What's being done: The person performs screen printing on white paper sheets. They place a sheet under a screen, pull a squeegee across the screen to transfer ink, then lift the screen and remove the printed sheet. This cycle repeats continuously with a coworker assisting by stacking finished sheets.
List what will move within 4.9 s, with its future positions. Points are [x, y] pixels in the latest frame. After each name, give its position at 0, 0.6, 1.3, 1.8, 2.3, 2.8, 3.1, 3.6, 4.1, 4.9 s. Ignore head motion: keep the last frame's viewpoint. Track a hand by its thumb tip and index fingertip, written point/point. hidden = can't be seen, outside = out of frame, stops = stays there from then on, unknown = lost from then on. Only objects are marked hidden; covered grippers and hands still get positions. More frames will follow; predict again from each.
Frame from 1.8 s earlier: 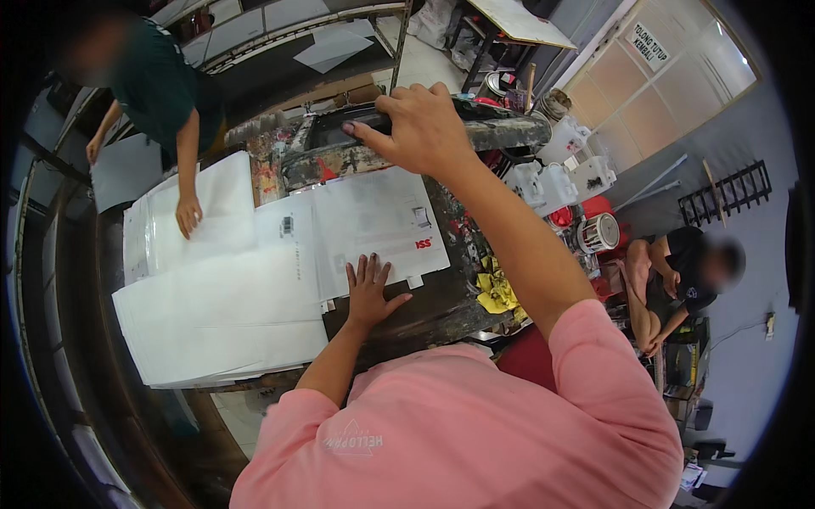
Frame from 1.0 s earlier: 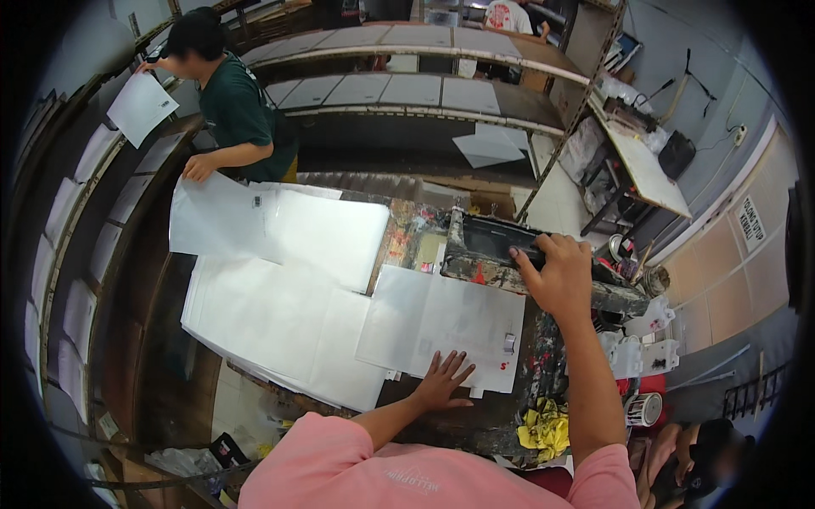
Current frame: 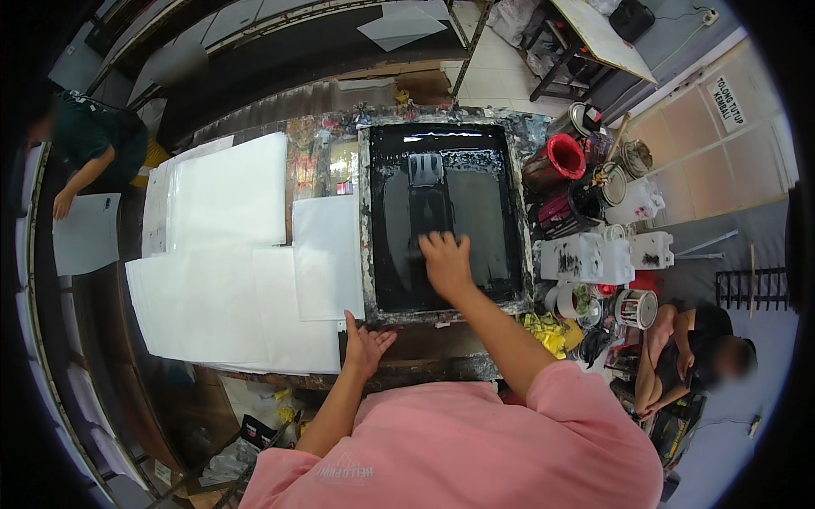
ink-stained screen printing frame: [442, 219] [453, 225] [448, 187] [469, 196] [478, 210] [483, 196] [473, 211] [444, 221] [441, 219] [468, 204]
small black squeegee: [437, 241] [445, 293] hidden hidden hidden hidden hidden [444, 293] [429, 201] hidden
thin white sheet: [327, 258] [327, 258] [327, 258] [366, 269] hidden hidden hidden hidden hidden hidden
thin white sheet: hidden hidden hidden hidden [412, 265] [408, 259] [327, 259] stops
left hand: [343, 309]/[376, 318] [329, 318]/[371, 311] [363, 329]/[322, 303] [313, 296]/[277, 278] [410, 333]/[393, 293] [436, 336]/[423, 293] [349, 338]/[383, 274] [347, 309]/[383, 311] [352, 312]/[380, 319] [372, 309]/[352, 270]
right hand: [432, 254]/[423, 240] [435, 309]/[445, 283] [423, 169]/[468, 152] [416, 181]/[466, 162] [408, 199]/[462, 176] [406, 183]/[460, 158] [419, 214]/[458, 177] [449, 307]/[442, 292] [430, 209]/[423, 196] [419, 199]/[465, 179]

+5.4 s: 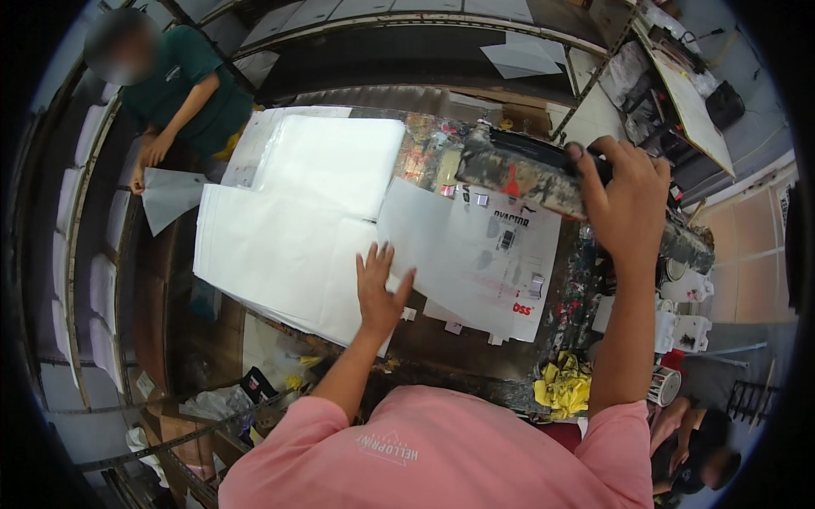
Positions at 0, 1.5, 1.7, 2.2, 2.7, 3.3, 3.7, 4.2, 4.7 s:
ink-stained screen printing frame: [573, 188] [540, 216] [540, 219] [528, 202] [530, 191] [531, 194] [525, 194] [551, 226] [589, 217]
thin white sheet: [465, 261] [202, 283] stops
bundle of white sheets: [290, 265] [290, 265] [290, 265] [290, 265] [290, 265] [293, 253] [296, 258] [271, 271] [351, 354]
left hand: [412, 276]/[390, 247] [288, 272]/[257, 262] [286, 271]/[252, 264] [230, 235]/[216, 231] [225, 233]/[220, 234] [220, 231]/[204, 209] [219, 230]/[208, 217] [173, 232]/[162, 212] [222, 214]/[212, 162]
right hand: [572, 153]/[600, 156] [570, 224]/[585, 217] [564, 231]/[580, 223] [569, 246]/[589, 235] [592, 238]/[603, 228] [595, 239]/[609, 229] [583, 245]/[599, 230] [548, 228]/[575, 223] [540, 170]/[569, 171]

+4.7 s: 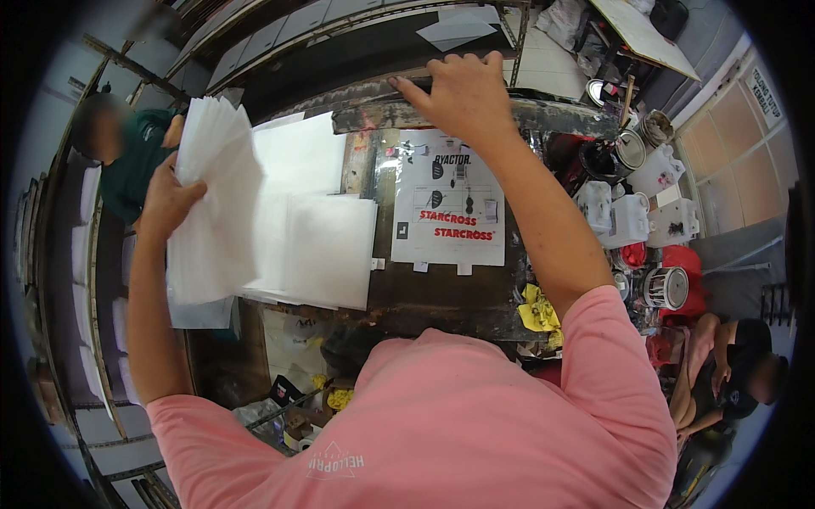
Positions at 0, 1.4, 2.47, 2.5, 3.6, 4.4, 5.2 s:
ink-stained screen printing frame: [471, 109] [450, 118] [448, 105] [447, 104] [449, 109] [454, 114] [471, 165]
bundle of white sheets: [261, 229] [423, 214] [425, 238] [426, 238] [412, 231] [413, 231] [359, 206]
left hand: [198, 188]/[189, 160] [347, 202]/[339, 186] [439, 219]/[438, 194] [437, 207]/[435, 184] [477, 236]/[487, 201] [486, 240]/[493, 192] [343, 217]/[395, 226]
right hand: [399, 85]/[442, 82] [414, 91]/[445, 78] [407, 90]/[448, 85] [407, 90]/[449, 86] [408, 94]/[448, 83] [406, 97]/[445, 86] [447, 196]/[457, 177]

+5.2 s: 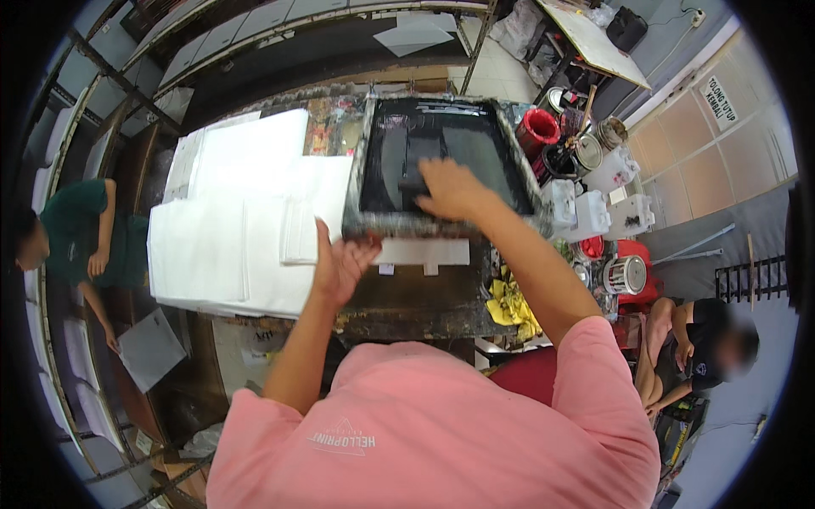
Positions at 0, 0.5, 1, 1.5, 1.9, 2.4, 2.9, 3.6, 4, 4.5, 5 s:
ink-stained screen printing frame: [442, 165] [436, 178] [439, 177] [438, 182] [435, 183] [441, 170] [439, 114] [451, 130] [443, 114] [452, 119] [437, 116]
small black squeegee: [424, 186] [434, 136] [434, 184] [434, 246] [428, 167] [432, 224] hidden hidden hidden hidden hidden
thin white sheet: [315, 210] [315, 210] [315, 210] [315, 210] [315, 210] [315, 210] [315, 210] [293, 221] [130, 307] stops
left hand: [312, 218]/[362, 228] [353, 262]/[378, 273] [346, 256]/[373, 262] [348, 251]/[373, 264] [350, 255]/[368, 281] [328, 245]/[363, 249] [358, 271]/[324, 244] [259, 244]/[234, 233] [423, 257]/[416, 230] [427, 251]/[423, 229] [435, 256]/[431, 234]
right hand: [418, 196]/[426, 177] [435, 147]/[427, 132] [436, 192]/[427, 183] [435, 257]/[427, 240] [428, 171]/[422, 162] [419, 238]/[432, 216] [401, 103]/[438, 95] [395, 117]/[431, 105] [398, 98]/[435, 87] [397, 100]/[433, 91] [401, 99]/[437, 86]

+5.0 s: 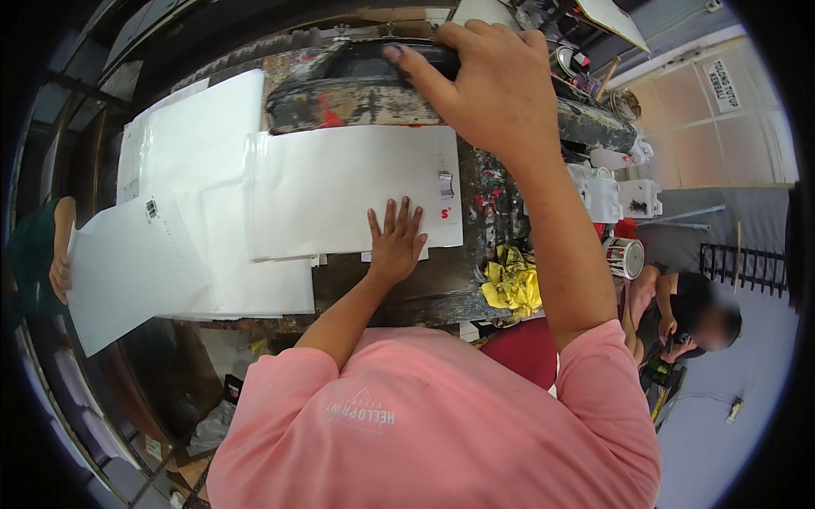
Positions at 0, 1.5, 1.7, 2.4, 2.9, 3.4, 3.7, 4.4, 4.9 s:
ink-stained screen printing frame: [446, 92] [432, 146] [455, 133] [444, 76] [464, 112] [459, 100] [459, 110] [421, 148] [428, 147]
small black squeegee: hidden [425, 217] [434, 162] hidden hidden hidden hidden [417, 213] [423, 184]
thin white sheet: [354, 193] [354, 193] [354, 193] [345, 191] [224, 253] [147, 420] stops
left hand: [423, 236]/[418, 209] [301, 244]/[341, 247] [246, 236]/[312, 207] [351, 238]/[303, 210] [271, 242]/[241, 222] [399, 245]/[391, 215] [387, 226]/[354, 176] [318, 241]/[353, 250] [311, 246]/[353, 249]
right hand: [394, 68]/[445, 46] [418, 230]/[422, 207] [400, 179]/[435, 152] [402, 37]/[446, 26] [396, 79]/[443, 62] [391, 66]/[443, 51] [389, 100]/[438, 70] [417, 217]/[409, 203] [425, 204]/[416, 182]

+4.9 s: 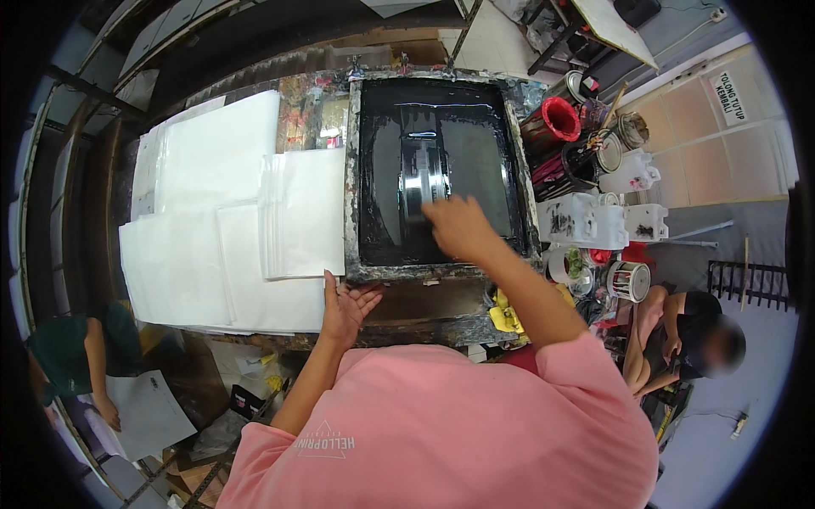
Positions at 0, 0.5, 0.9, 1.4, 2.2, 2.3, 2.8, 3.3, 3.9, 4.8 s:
ink-stained screen printing frame: [439, 176] [469, 147] [456, 122] [480, 153] [466, 139] [470, 142] [441, 176] [432, 170] stops
small black squeegee: [434, 211] hidden hidden hidden hidden hidden [436, 228] [430, 99] [433, 252] [427, 166]
thin white sheet: [303, 214] [303, 214] [374, 212] [253, 233] [241, 260] stops
left hand: [324, 270]/[365, 273] [350, 252]/[319, 220] [353, 268]/[313, 242] [217, 264]/[187, 265] [412, 267]/[408, 242] [411, 265]/[406, 239] [315, 269]/[364, 266] [348, 278]/[376, 275] [338, 269]/[368, 267] [337, 269]/[363, 276]
right hand: [436, 231]/[428, 209] [411, 133]/[459, 117] [418, 77]/[463, 62] [408, 123]/[453, 108] [409, 111]/[459, 95] [407, 110]/[456, 90] [442, 233]/[430, 211] [431, 111]/[421, 96] [437, 268]/[428, 249] [427, 180]/[418, 163]

